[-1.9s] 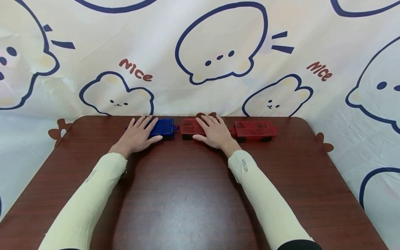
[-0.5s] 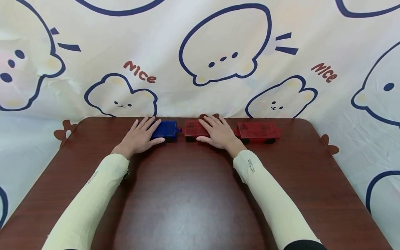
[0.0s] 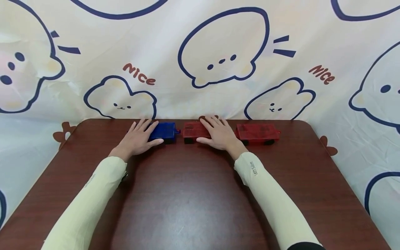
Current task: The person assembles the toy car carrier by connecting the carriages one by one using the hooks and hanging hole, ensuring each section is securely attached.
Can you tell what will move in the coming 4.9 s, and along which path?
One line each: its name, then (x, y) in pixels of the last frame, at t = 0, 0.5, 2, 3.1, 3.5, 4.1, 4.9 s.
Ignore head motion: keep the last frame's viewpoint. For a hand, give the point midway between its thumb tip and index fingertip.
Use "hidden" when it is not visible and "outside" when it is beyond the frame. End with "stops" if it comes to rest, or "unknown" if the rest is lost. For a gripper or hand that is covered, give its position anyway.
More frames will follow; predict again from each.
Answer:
left hand: (156, 131) (160, 128) (184, 126) unknown
right hand: (194, 129) (199, 126) (221, 123) (234, 123) (238, 124) (245, 125) (248, 125)

